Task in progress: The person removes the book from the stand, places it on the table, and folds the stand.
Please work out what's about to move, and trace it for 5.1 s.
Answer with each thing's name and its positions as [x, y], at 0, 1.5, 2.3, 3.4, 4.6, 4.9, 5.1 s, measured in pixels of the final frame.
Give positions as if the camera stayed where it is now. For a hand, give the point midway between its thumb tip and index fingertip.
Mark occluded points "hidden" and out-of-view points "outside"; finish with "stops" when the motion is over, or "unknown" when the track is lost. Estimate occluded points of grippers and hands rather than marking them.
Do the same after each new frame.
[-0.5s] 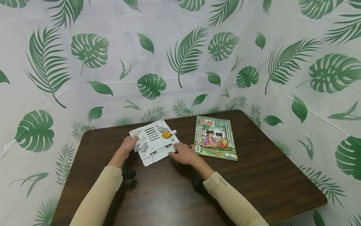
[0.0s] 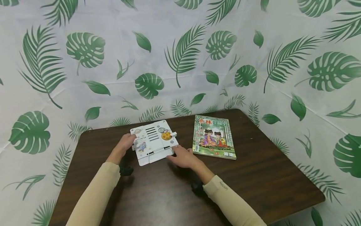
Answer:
left hand: [135, 136] [135, 134] [144, 161] [145, 161] [136, 145] [136, 147] [138, 148]
right hand: [171, 152] [169, 153] [169, 159] [169, 158] [177, 136] [175, 137] [175, 138]

